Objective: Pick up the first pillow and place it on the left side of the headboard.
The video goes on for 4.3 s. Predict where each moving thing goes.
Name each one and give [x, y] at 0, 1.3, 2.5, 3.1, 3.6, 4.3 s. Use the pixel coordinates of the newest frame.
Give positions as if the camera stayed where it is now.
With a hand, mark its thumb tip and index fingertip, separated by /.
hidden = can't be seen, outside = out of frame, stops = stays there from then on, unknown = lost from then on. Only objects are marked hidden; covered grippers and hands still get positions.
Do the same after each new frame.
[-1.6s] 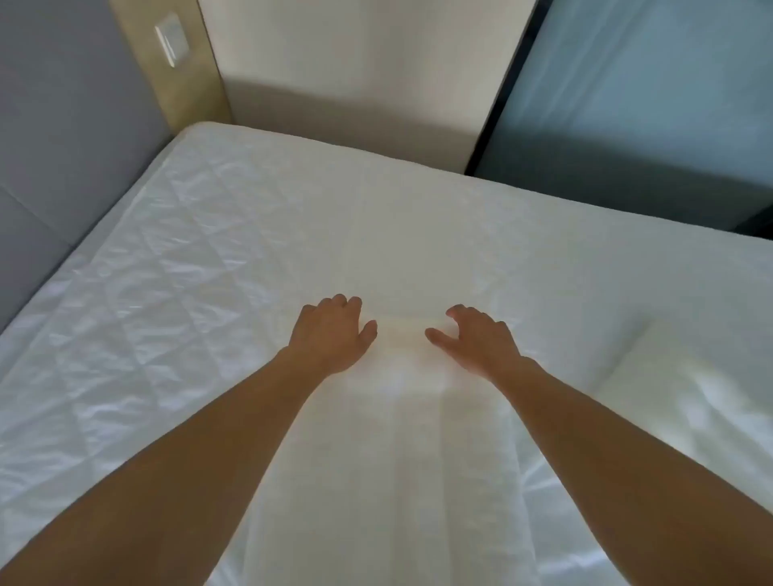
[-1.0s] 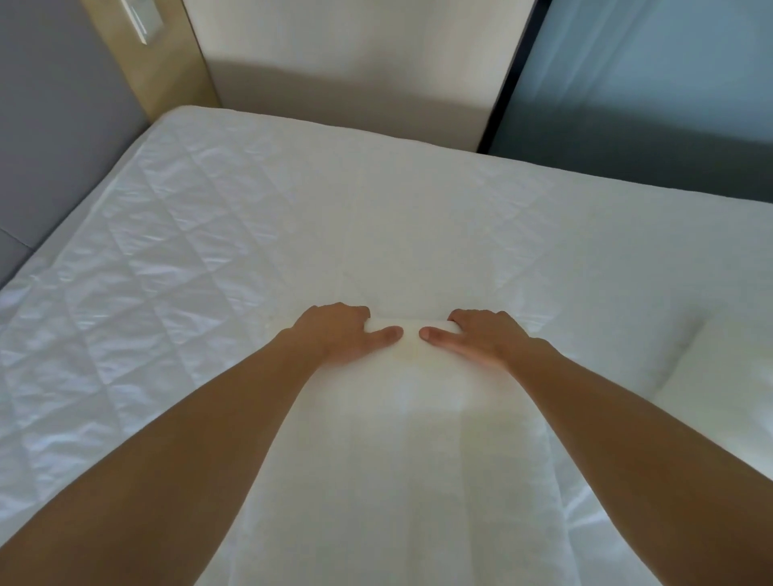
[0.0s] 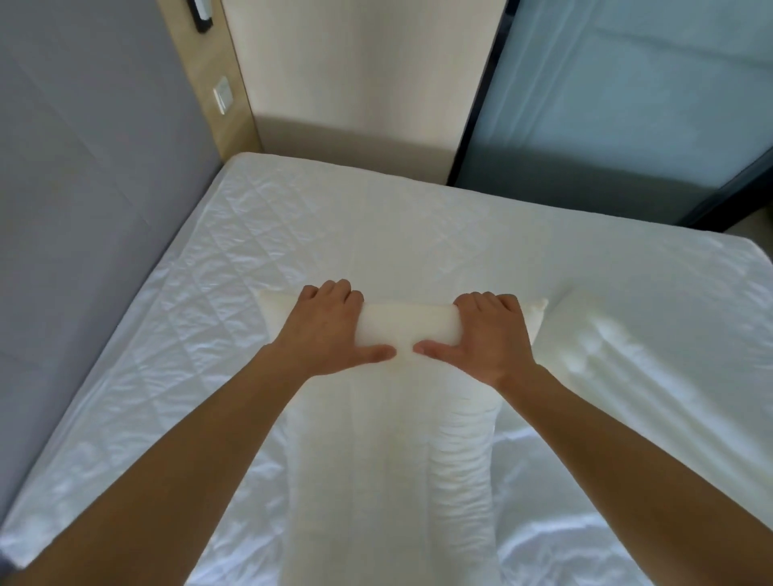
white ribbed pillow: [394, 459] outside outside outside outside outside
right hand: [418, 343]/[463, 319] outside/[186, 69] outside outside outside outside

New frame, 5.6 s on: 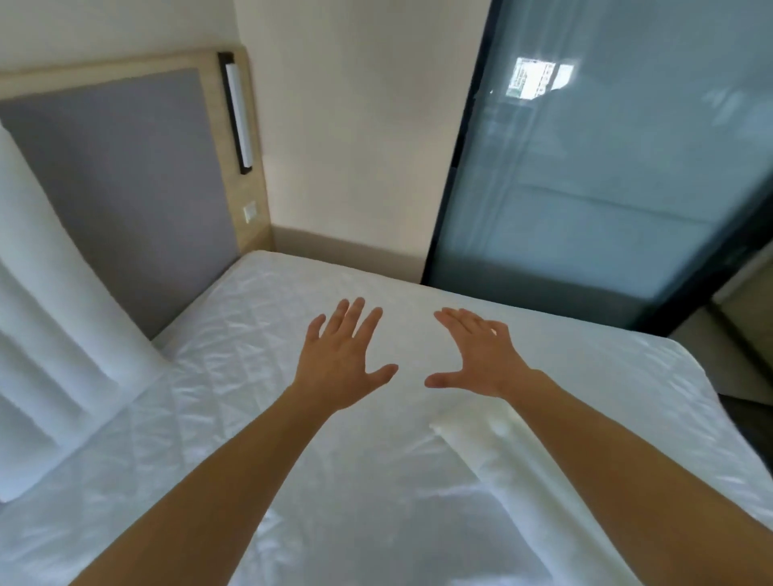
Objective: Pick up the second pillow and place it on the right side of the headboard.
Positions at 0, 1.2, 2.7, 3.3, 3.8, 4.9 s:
white ribbed pillow: [550, 507] [550, 507] [569, 490] [649, 512] [584, 498] [544, 486]
left hand: [398, 362]/[377, 305] [510, 419]/[477, 396] [582, 425]/[546, 412] outside [707, 497]/[669, 462] [631, 453]/[547, 423]
right hand: [424, 379]/[438, 310] [532, 409]/[519, 376] [597, 413]/[576, 376] outside [716, 449]/[676, 361] [670, 422]/[622, 336]

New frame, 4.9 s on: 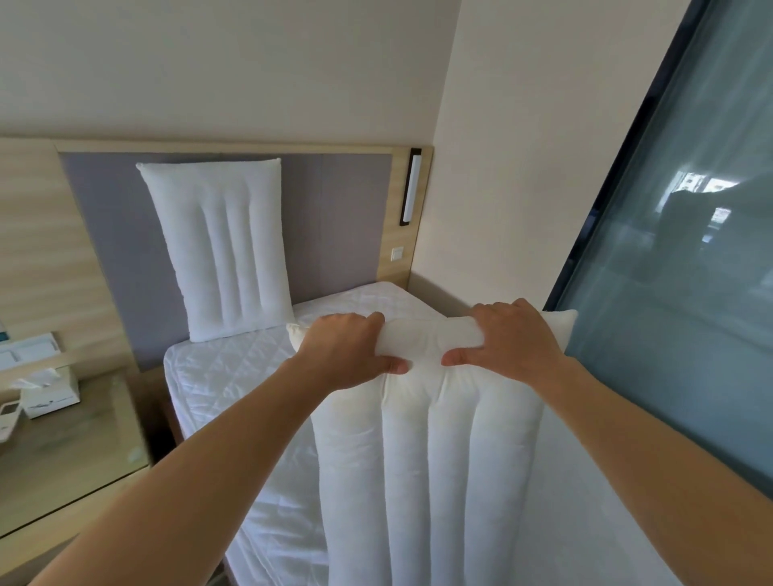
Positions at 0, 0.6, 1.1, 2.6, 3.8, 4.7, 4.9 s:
white ribbed pillow: [429, 471] [357, 345] [329, 301] [306, 224] [342, 207] [340, 220] [339, 220]
left hand: [408, 364]/[376, 329] [346, 257]/[316, 230] [321, 235]/[297, 215] [300, 160]/[288, 148] [335, 157]/[322, 147] [332, 175]/[319, 167] [331, 179]/[320, 158]
right hand: [443, 359]/[481, 329] [379, 255]/[422, 238] [345, 236]/[376, 223] [319, 163]/[351, 156] [347, 160]/[360, 154] [344, 178]/[350, 167] [343, 181]/[346, 161]

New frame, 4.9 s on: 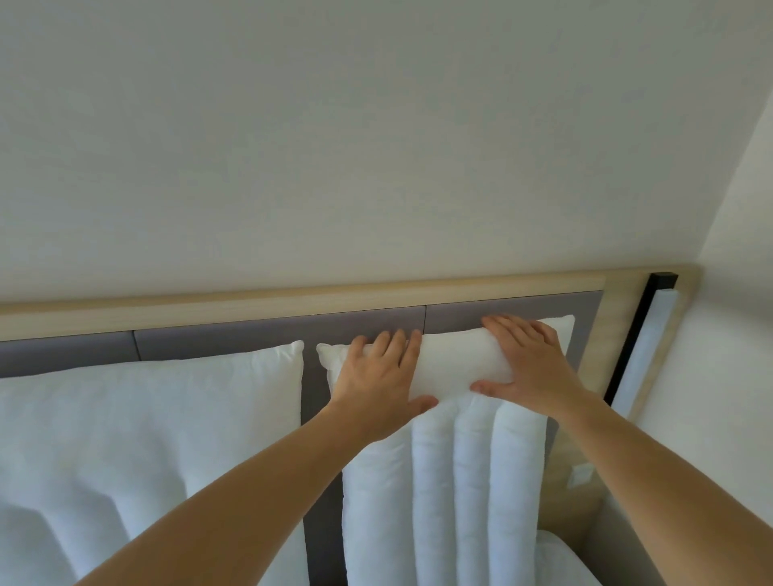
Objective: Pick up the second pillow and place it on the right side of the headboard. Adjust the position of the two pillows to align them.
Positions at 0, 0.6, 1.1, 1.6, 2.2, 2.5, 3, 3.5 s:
white ribbed pillow: [145, 507] [145, 507] [145, 507] [145, 507] [145, 507] [145, 507] [166, 551] [185, 545]
left hand: [436, 391]/[413, 325] [421, 395]/[414, 332] [433, 393]/[427, 318] [430, 392]/[418, 314] [99, 456]/[76, 342] [56, 493]/[62, 360] [67, 488]/[67, 381] [107, 468]/[101, 367]
right hand: [471, 383]/[487, 321] [474, 386]/[483, 336] [474, 380]/[484, 318] [457, 394]/[468, 309] [182, 461]/[199, 344] [168, 461]/[189, 348] [191, 454]/[200, 361] [220, 435]/[217, 353]

